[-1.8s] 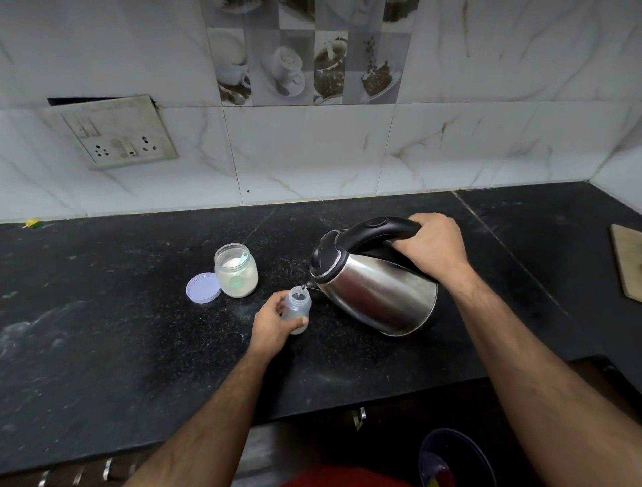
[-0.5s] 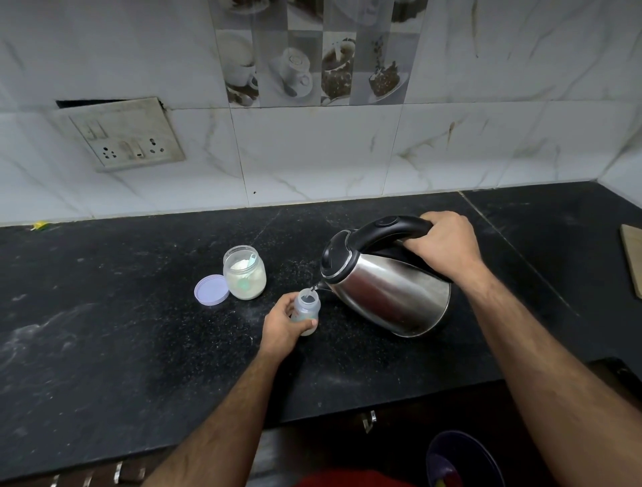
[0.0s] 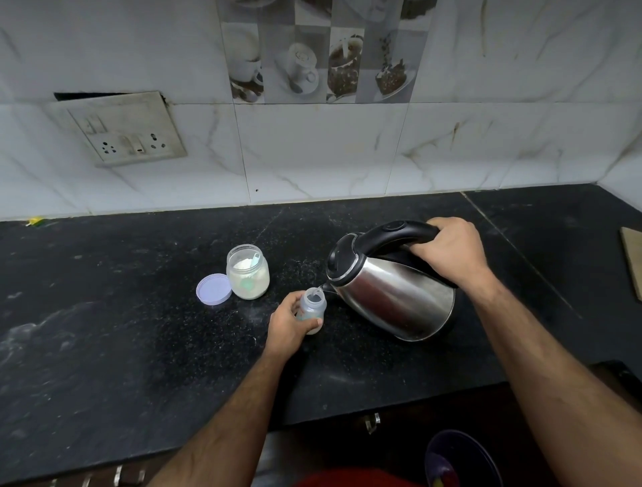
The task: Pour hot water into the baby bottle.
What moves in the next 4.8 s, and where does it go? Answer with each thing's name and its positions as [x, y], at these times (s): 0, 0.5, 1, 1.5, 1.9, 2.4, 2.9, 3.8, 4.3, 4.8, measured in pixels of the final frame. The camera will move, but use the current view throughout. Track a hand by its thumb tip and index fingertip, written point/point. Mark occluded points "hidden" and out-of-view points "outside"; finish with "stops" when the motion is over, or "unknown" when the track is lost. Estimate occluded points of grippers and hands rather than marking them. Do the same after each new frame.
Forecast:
steel electric kettle: [391, 284] [387, 283] [385, 287] [383, 290] [381, 293] [382, 286] [368, 201] [321, 204] stops
clear baby bottle: [312, 310] [311, 309] [310, 309] [311, 311] [310, 312] [312, 310] [309, 298] [305, 279] [308, 278] [313, 290]
left hand: [321, 325]/[311, 297] [321, 324]/[312, 296] [320, 323]/[310, 297] [321, 326]/[311, 298] [321, 327]/[310, 298] [323, 324]/[311, 298] [319, 309]/[306, 286] [317, 289]/[302, 269] [319, 288]/[304, 267] [324, 302]/[310, 279]
right hand: [409, 246]/[422, 248] [406, 246]/[419, 248] [407, 249]/[419, 252] [404, 252]/[416, 254] [404, 255]/[416, 258] [419, 253]/[424, 255] [408, 192]/[418, 187] [348, 207]/[351, 194] [348, 207]/[355, 198] [366, 242]/[367, 236]

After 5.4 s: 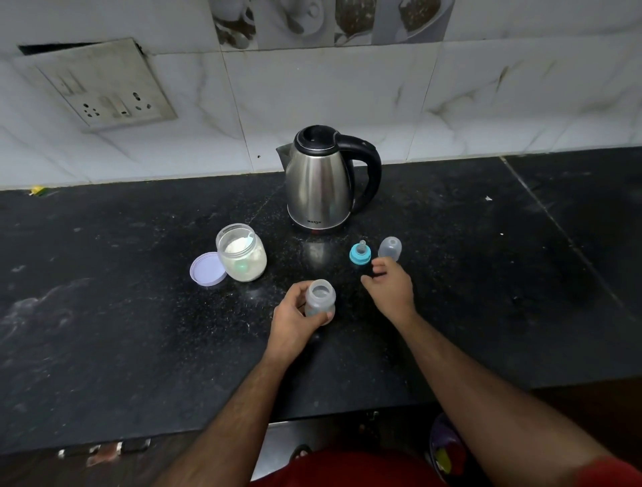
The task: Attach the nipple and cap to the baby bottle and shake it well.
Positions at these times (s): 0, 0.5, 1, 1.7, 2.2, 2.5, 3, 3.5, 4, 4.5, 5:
clear baby bottle: [320, 301] [317, 308] [325, 315] [323, 321] stops
nipple with blue ring: [360, 253] [356, 257] [354, 274] [328, 298] stops
left hand: [330, 316]/[319, 287] [329, 323]/[317, 294] [337, 330]/[326, 300] [333, 333]/[323, 302] stops
right hand: [363, 280]/[371, 265] [359, 268]/[361, 247] [347, 288]/[355, 269] [324, 315]/[320, 288] [310, 315]/[331, 294] [314, 317]/[322, 277] [319, 324]/[322, 288] [325, 320]/[320, 292] [320, 318]/[331, 299] [324, 319]/[328, 297] [324, 320]/[321, 297]

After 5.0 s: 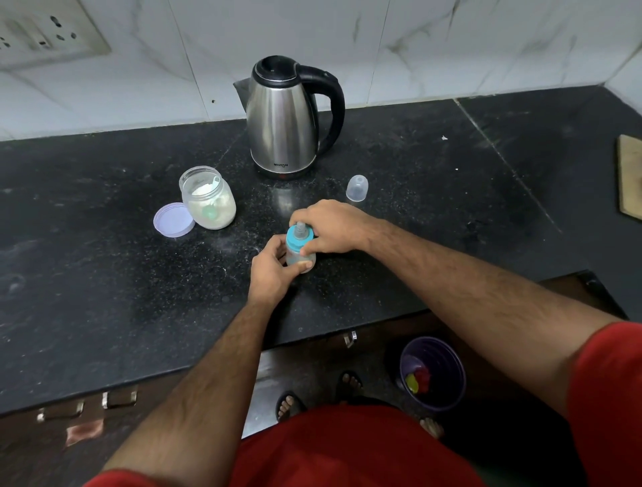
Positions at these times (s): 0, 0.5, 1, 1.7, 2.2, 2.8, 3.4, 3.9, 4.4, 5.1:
clear bottle cap: [356, 188] [356, 188] [356, 188] [356, 188] [358, 187] [354, 197] [316, 198] [307, 223] stops
right hand: [301, 250]/[296, 230] [300, 253]/[291, 230] [296, 254]/[294, 228] [287, 244]/[300, 226] [356, 202]/[362, 184] [357, 203]/[356, 186] [314, 209]/[314, 178] [308, 236]/[298, 206] [306, 237]/[298, 207] [318, 244]/[318, 199]

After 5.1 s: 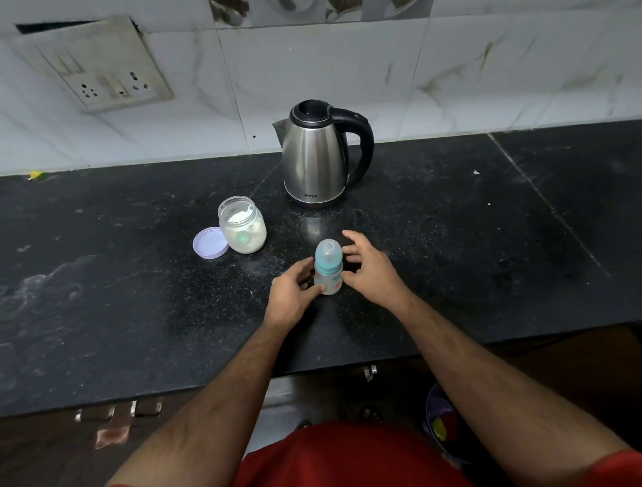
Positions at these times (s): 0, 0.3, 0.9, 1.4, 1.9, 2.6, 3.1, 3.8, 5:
clear baby bottle: [328, 278] [327, 279] [335, 283] [350, 277] [356, 269] [355, 273] [363, 255] [368, 237] [365, 246]
nipple with blue ring: [328, 263] [328, 263] [337, 265] [357, 248] [373, 237] [367, 234] [382, 219] [395, 207] [384, 208]
clear bottle cap: [328, 252] [328, 252] [339, 250] [362, 232] [381, 224] [374, 219] [390, 206] [406, 197] [392, 196]
left hand: [323, 291]/[314, 260] [310, 293]/[303, 273] [297, 298]/[287, 280] [310, 296]/[287, 269] stops
right hand: [340, 275]/[343, 230] [324, 287]/[327, 244] [327, 282]/[337, 255] [344, 265]/[369, 214] [362, 248]/[384, 216] [362, 247]/[375, 211] [374, 231]/[385, 203] [383, 219]/[397, 197] [376, 220]/[385, 196]

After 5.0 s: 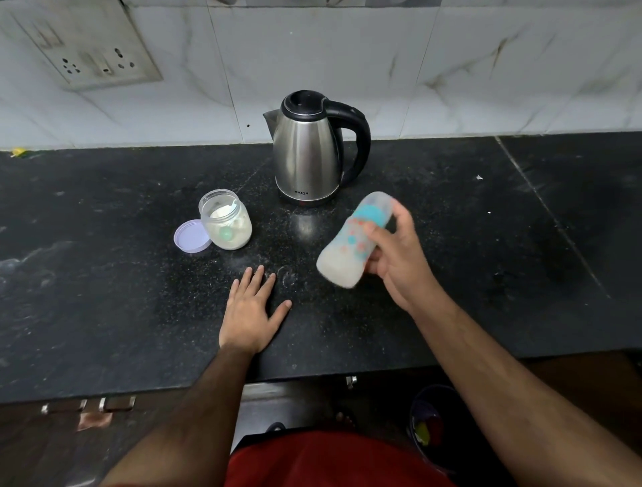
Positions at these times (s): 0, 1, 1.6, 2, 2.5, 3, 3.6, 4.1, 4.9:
clear baby bottle: [347, 254] [357, 254] [352, 281] [364, 259] [345, 293] [358, 261] [356, 268] [342, 287] [361, 263]
nipple with blue ring: [370, 215] [383, 218] [361, 236] [384, 219] [354, 247] [381, 220] [375, 225] [359, 241] [390, 230]
clear bottle cap: [377, 204] [391, 207] [364, 222] [390, 208] [357, 233] [388, 209] [381, 213] [365, 228] [399, 220]
right hand: [360, 227]/[374, 201] [371, 229]/[384, 205] [358, 250]/[364, 213] [377, 231]/[386, 204] [353, 262]/[358, 225] [373, 234]/[382, 204] [369, 238]/[380, 208] [353, 256]/[366, 220] [377, 241]/[393, 216]

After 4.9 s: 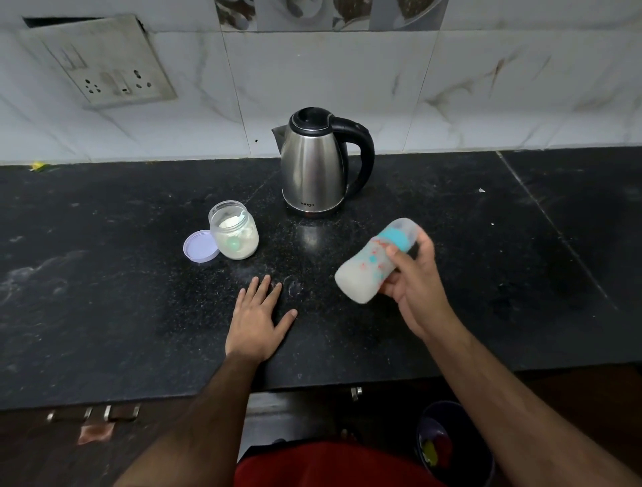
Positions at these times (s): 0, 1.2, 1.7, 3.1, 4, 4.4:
clear baby bottle: [366, 271] [356, 298] [356, 291] [349, 302] [367, 280] [359, 291]
nipple with blue ring: [394, 239] [372, 254] [377, 250] [367, 259] [394, 245] [382, 250]
clear bottle cap: [403, 230] [377, 240] [385, 238] [374, 244] [402, 235] [390, 237]
right hand: [382, 250]/[397, 225] [364, 268]/[378, 232] [370, 264]/[385, 231] [360, 274]/[376, 235] [381, 258]/[397, 230] [372, 265]/[392, 228]

